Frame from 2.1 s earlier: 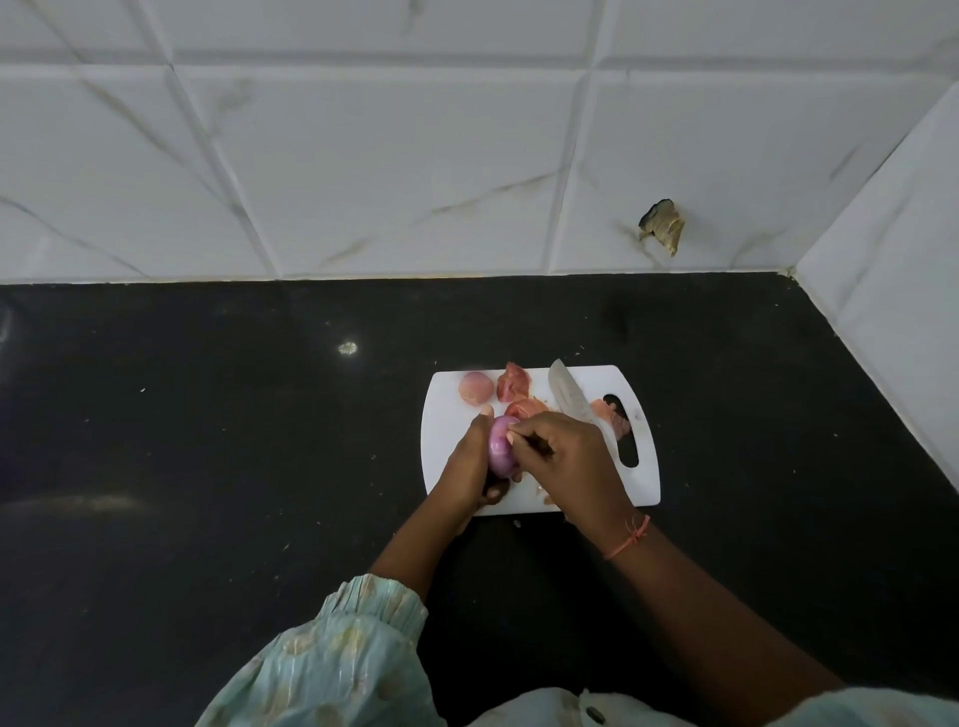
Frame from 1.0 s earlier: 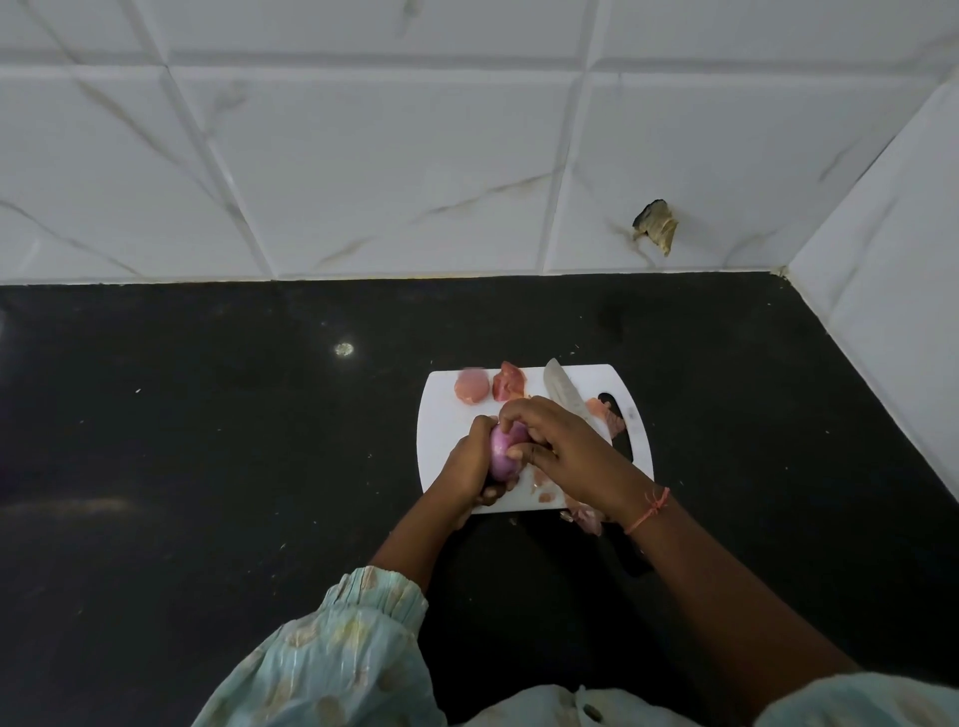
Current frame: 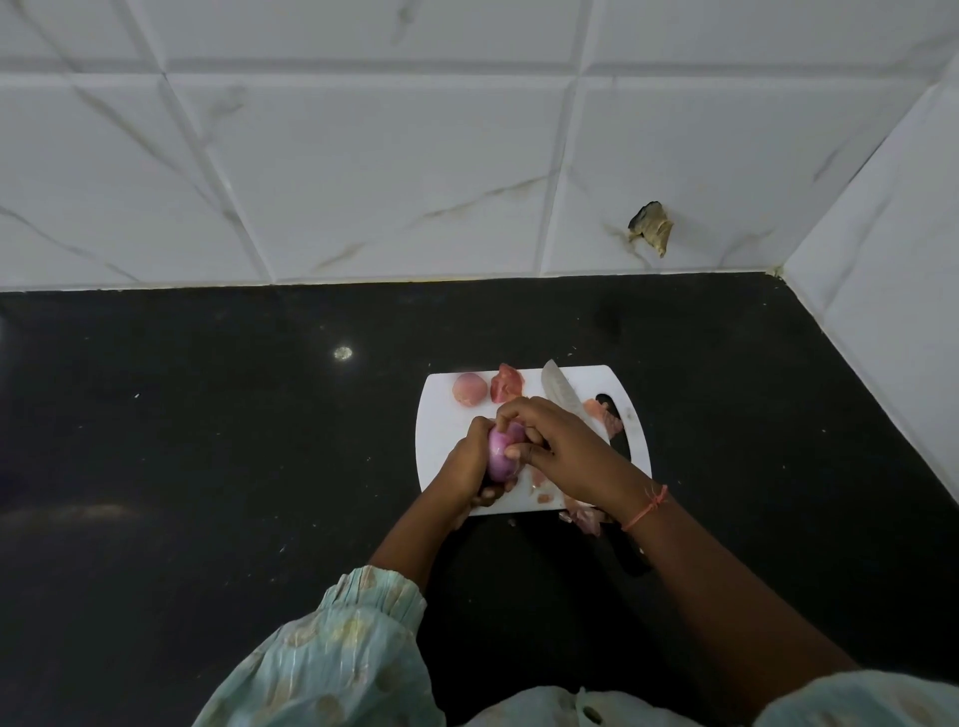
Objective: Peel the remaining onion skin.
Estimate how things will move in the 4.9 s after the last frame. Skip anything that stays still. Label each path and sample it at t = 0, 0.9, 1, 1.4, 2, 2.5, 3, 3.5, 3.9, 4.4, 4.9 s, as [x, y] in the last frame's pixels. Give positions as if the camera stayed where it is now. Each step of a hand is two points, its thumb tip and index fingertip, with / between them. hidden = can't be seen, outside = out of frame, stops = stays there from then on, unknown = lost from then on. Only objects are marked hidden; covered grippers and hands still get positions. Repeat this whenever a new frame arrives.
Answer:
right hand: [506, 449]/[496, 429] [512, 446]/[494, 425] [514, 443]/[497, 427] [515, 429]/[508, 433] [519, 436]/[506, 419] [531, 440]/[512, 434] [546, 439]/[549, 437] [519, 429]/[520, 437] [549, 428]/[533, 436] [508, 448]/[517, 448] [565, 416]/[574, 441]

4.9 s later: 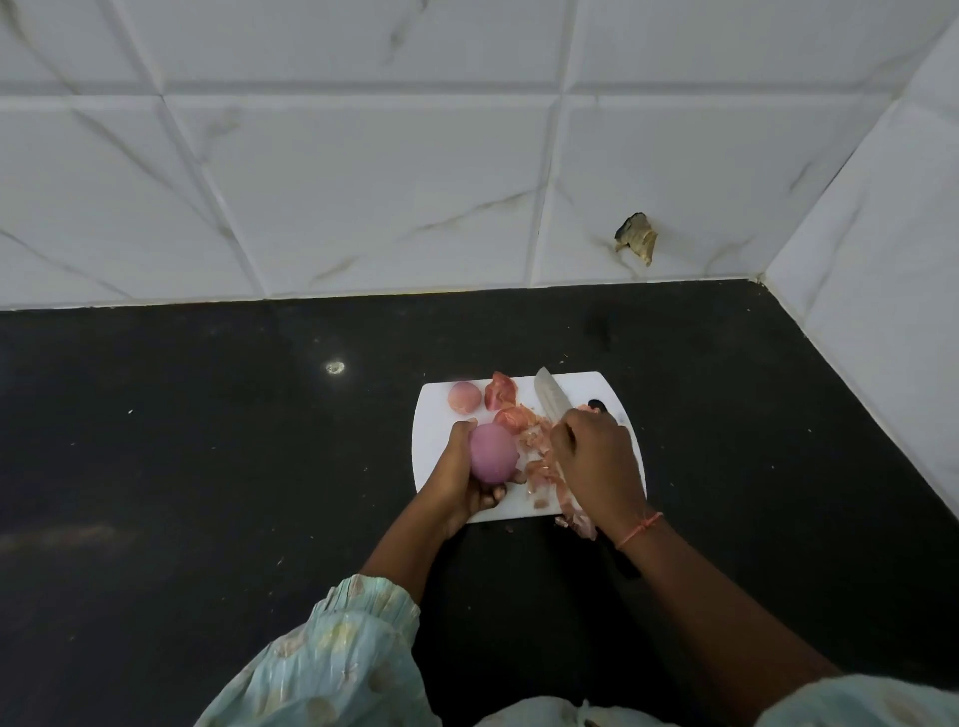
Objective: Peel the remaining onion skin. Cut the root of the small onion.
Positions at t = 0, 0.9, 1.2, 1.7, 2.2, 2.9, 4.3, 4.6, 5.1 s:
large purple onion: [493, 453] [447, 434] [446, 437] [455, 441] stops
small pink onion: [465, 397] [465, 397] [465, 397] [469, 396] [546, 432] stops
black-handled kitchen knife: [560, 408] [560, 408] [584, 434] [617, 433] [667, 436] [654, 436] [635, 432] [628, 438] [618, 447]
left hand: [472, 424]/[516, 463] [465, 430]/[447, 421] [441, 435]/[425, 426] [484, 408]/[471, 379] [550, 442]/[545, 413] [544, 442]/[541, 415] [545, 454]/[546, 427] stops
right hand: [558, 421]/[568, 446] [583, 445]/[576, 436] [567, 470]/[587, 427] [598, 438]/[595, 411] [601, 452]/[601, 415] [591, 463]/[591, 465] [585, 458]/[595, 471] [580, 459]/[591, 466] [580, 457]/[589, 464]

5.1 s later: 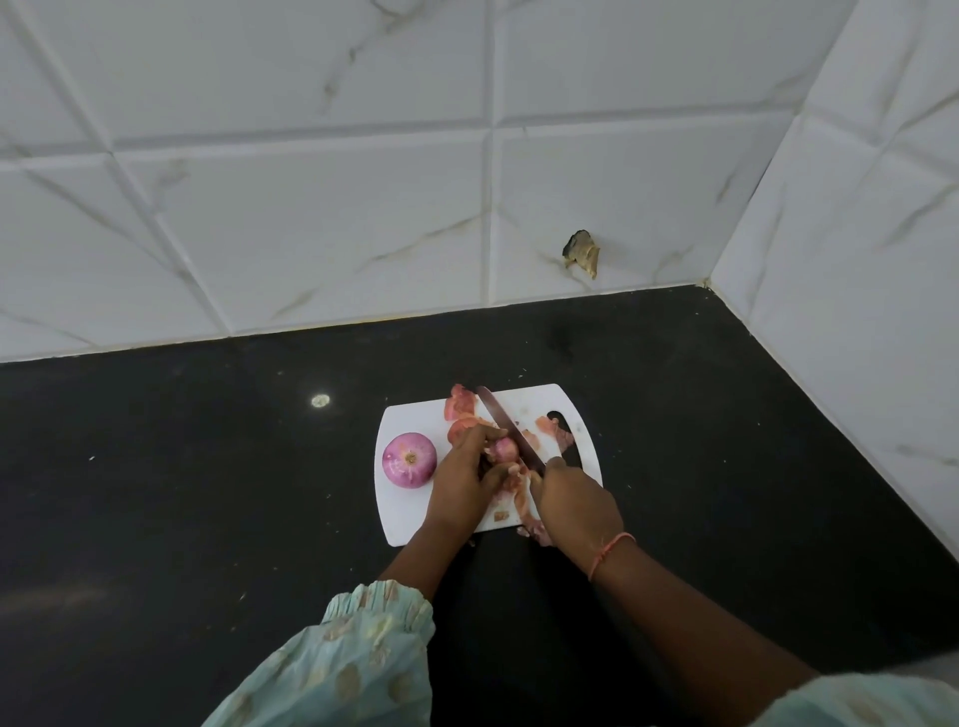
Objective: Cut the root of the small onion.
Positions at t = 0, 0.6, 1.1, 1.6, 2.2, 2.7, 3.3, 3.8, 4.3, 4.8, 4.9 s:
small pink onion: [502, 450] [500, 448] [499, 450] [500, 450] [498, 457] [487, 450] [487, 440] [487, 430] [501, 443] [509, 447] [511, 448]
black-handled kitchen knife: [524, 447] [521, 445] [516, 446] [518, 445] [522, 445] [532, 435] [540, 421] [558, 411] [540, 419] [535, 431] [535, 433]
left hand: [507, 467]/[505, 441] [504, 464]/[502, 440] [507, 462]/[502, 440] [504, 468]/[504, 443] [498, 474]/[500, 452] [500, 471]/[480, 427] [517, 424]/[501, 417] [502, 428]/[493, 415] [482, 423]/[507, 428] [503, 444]/[494, 435] [514, 449]/[495, 436]
right hand: [536, 466]/[548, 472] [531, 461]/[543, 463] [530, 475]/[542, 465] [533, 471]/[539, 464] [546, 466]/[547, 462] [541, 447]/[551, 433] [544, 434]/[557, 426] [564, 435]/[576, 454] [547, 445]/[550, 426] [545, 453]/[547, 441] [547, 454]/[551, 451]

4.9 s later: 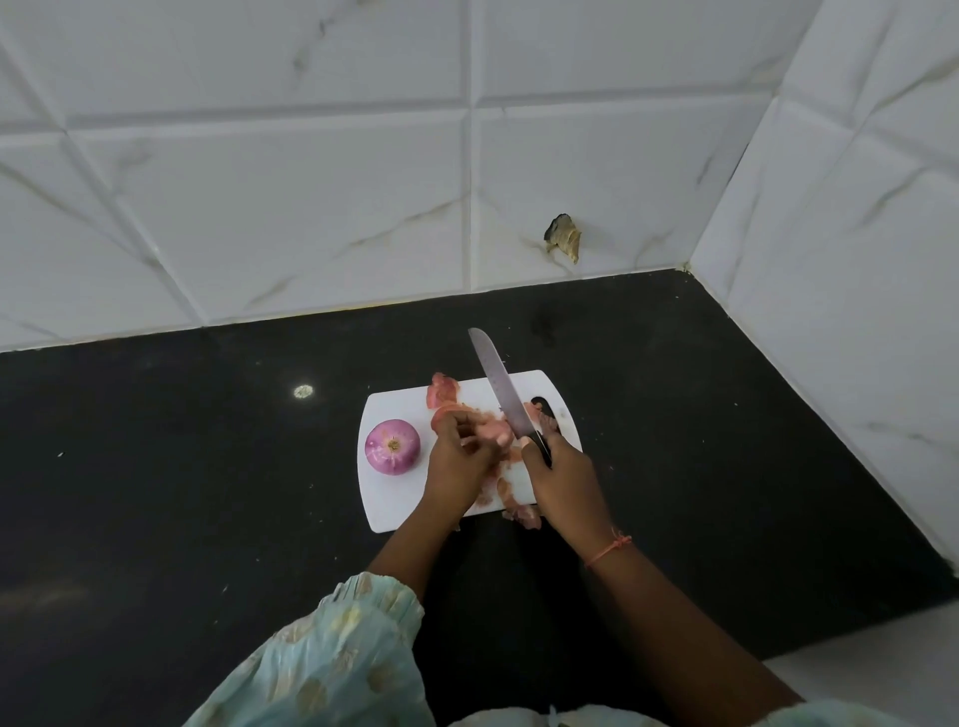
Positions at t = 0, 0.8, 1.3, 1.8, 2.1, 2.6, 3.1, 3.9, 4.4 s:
small pink onion: [494, 433] [486, 447] [482, 440] [479, 439] [479, 440] [473, 437] [471, 430] [481, 444] [478, 445]
black-handled kitchen knife: [518, 418] [518, 430] [515, 432] [501, 435] [488, 423] [488, 426] [507, 419] [495, 420] [490, 422]
left hand: [497, 434]/[479, 422] [492, 457]/[485, 427] [483, 452]/[486, 431] [483, 454]/[480, 429] [486, 456]/[481, 434] [483, 452]/[470, 427] [458, 422]/[469, 419] [499, 457]/[468, 432] [487, 458]/[476, 438]
right hand: [531, 439]/[534, 435] [531, 449]/[539, 466] [525, 453]/[534, 470] [515, 455]/[528, 466] [503, 446]/[519, 450] [500, 468]/[524, 469] [528, 448]/[541, 429] [517, 459]/[528, 454] [517, 460]/[529, 456]

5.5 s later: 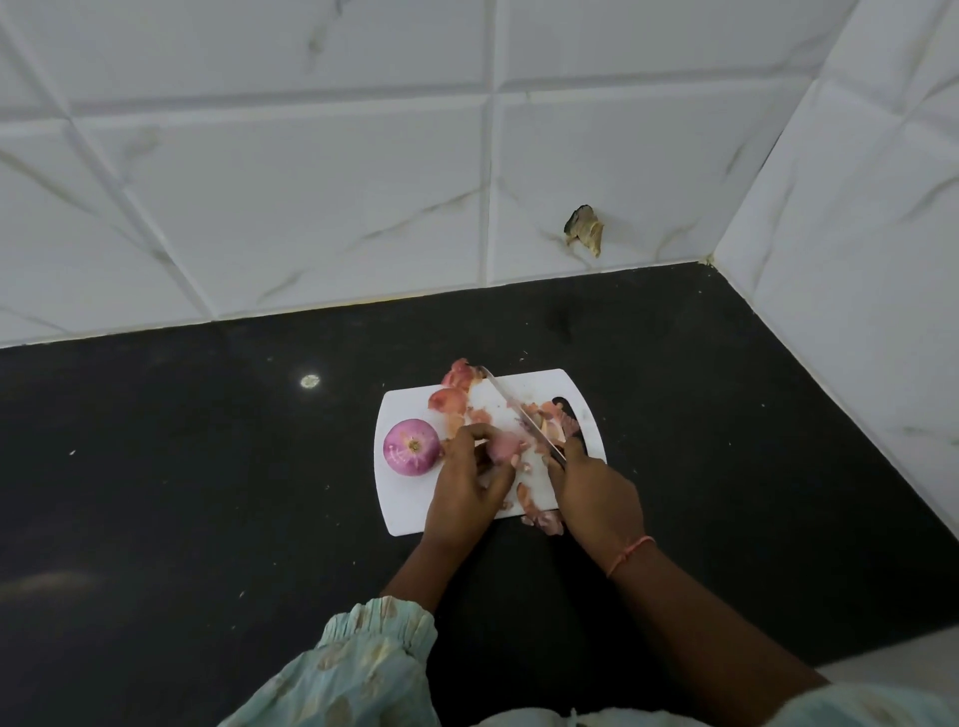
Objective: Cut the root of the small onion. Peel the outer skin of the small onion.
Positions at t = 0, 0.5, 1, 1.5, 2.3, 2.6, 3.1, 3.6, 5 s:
small pink onion: [503, 447] [500, 440] [497, 439] [494, 437] [494, 438] [496, 442] [500, 440] [499, 413] [485, 420]
black-handled kitchen knife: [538, 429] [513, 421] stops
left hand: [515, 458]/[495, 431] [508, 450]/[496, 424] [504, 447]/[491, 425] [497, 445]/[487, 420] [501, 447]/[485, 426] [504, 452]/[485, 430] [508, 444]/[487, 425] [507, 417]/[489, 384] [480, 407]/[500, 394]
right hand: [548, 452]/[563, 430] [537, 434]/[542, 421] [518, 430]/[517, 434] [500, 427]/[503, 419] [539, 432]/[532, 430] [502, 434]/[500, 429] [533, 428]/[532, 430] [528, 406]/[529, 400] [501, 412]/[505, 414]

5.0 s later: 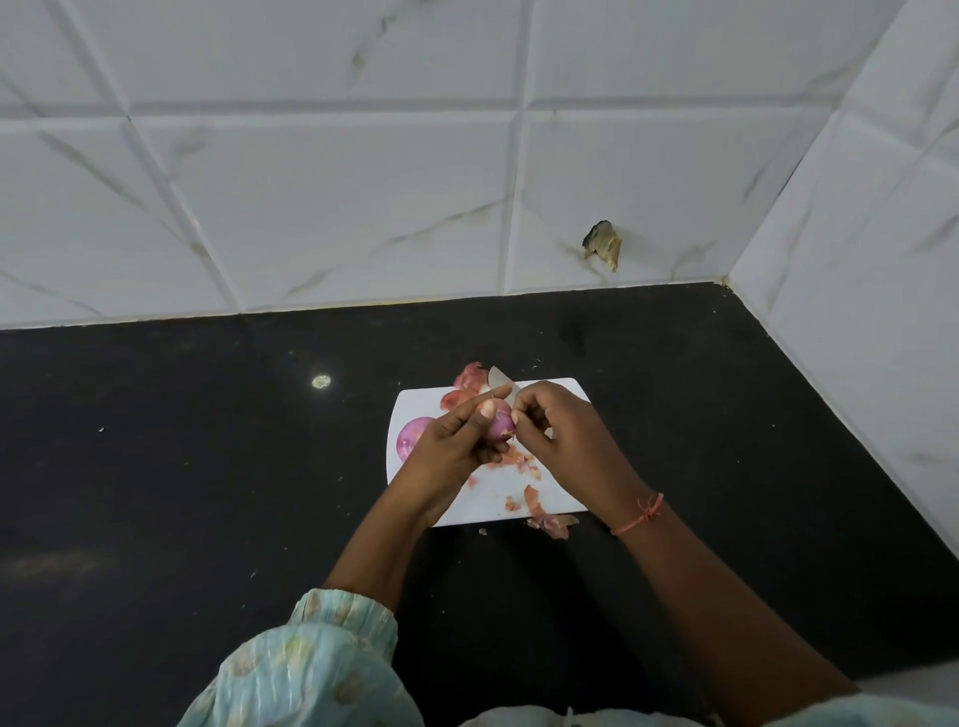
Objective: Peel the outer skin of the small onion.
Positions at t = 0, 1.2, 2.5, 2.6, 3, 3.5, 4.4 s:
left hand: [494, 406]/[513, 396] [483, 402]/[492, 391] [494, 411]/[500, 401] [495, 413]/[499, 400] [499, 411]/[501, 397] [493, 408]/[522, 423] [492, 401]/[506, 406]
right hand: [513, 412]/[517, 415] [503, 408]/[502, 390] [503, 407]/[507, 403] [504, 408]/[504, 403] [506, 405]/[504, 417] [521, 399]/[517, 402] [513, 408]/[509, 404]

